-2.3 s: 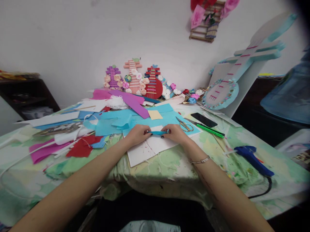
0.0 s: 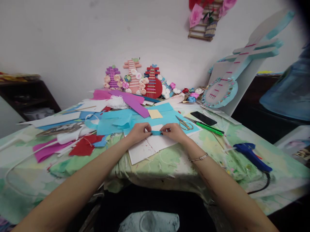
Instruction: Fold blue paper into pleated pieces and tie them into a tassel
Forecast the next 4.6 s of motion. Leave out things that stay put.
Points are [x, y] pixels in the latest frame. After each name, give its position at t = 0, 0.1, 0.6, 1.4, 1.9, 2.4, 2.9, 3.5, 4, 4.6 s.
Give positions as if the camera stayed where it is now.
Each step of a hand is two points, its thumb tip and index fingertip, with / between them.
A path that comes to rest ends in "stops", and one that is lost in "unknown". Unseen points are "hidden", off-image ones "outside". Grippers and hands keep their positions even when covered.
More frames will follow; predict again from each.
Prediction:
left hand: [149, 133]/[150, 132] [149, 133]/[150, 132] [148, 131]/[148, 131] [147, 132]/[152, 129] [148, 130]/[153, 131] [149, 130]/[151, 131] [148, 131]/[151, 132] [152, 131]/[151, 131] [151, 133]/[151, 133] [153, 127]/[152, 127]

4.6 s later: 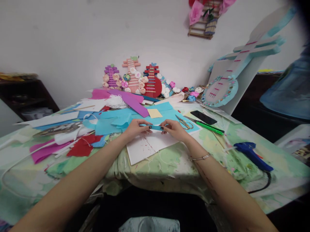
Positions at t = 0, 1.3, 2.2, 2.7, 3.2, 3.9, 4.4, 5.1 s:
folded blue paper strip: [155, 128] hidden [173, 121] stops
small blue paper sheet: [121, 120] [130, 120] [139, 123] [140, 121] [152, 126] [154, 130] [156, 132] [156, 137]
left hand: [153, 127]/[151, 127] [126, 124]/[133, 119] [139, 113]/[137, 116] [139, 112]/[137, 114] [149, 124]/[149, 123] [147, 134]/[150, 135] [149, 138]/[151, 139] [150, 136]/[153, 139]

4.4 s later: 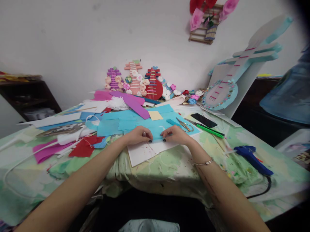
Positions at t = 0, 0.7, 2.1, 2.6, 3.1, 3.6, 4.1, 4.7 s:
left hand: [150, 139]/[152, 141] [151, 138]/[154, 141] [155, 136]/[156, 135] [154, 133]/[156, 133] [152, 133]/[155, 132] [152, 134]/[155, 134] [155, 133]/[156, 133] [155, 134]/[155, 133]
right hand: [165, 140]/[163, 140] [163, 139]/[157, 141] [162, 136]/[158, 133] [164, 134]/[158, 130] [165, 135]/[161, 129] [165, 135]/[162, 129] [163, 135]/[158, 129] [159, 135]/[158, 133]

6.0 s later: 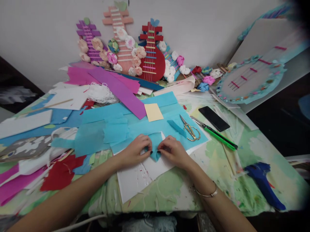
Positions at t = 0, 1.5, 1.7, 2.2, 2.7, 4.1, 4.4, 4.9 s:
left hand: [150, 150]/[151, 153] [148, 151]/[150, 153] [146, 151]/[149, 153] [146, 150]/[148, 153] [147, 150]/[149, 153] [142, 148]/[149, 146] [139, 151]/[149, 149] [145, 169]/[152, 162]
right hand: [160, 150]/[158, 151] [157, 153]/[155, 151] [156, 153]/[157, 151] [155, 154]/[156, 153] [156, 153]/[156, 153] [155, 152]/[151, 154] stops

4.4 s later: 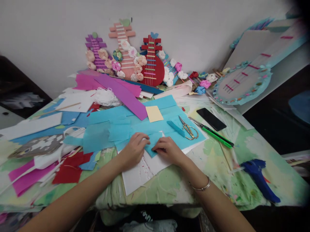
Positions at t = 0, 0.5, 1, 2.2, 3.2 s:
left hand: [141, 148]/[150, 146] [147, 164]/[153, 159] [147, 166]/[153, 158] [151, 172]/[156, 158] [150, 172]/[156, 158]
right hand: [156, 149]/[152, 151] [156, 149]/[152, 151] [156, 149]/[152, 151] [159, 147]/[158, 145] [180, 134]/[177, 130]

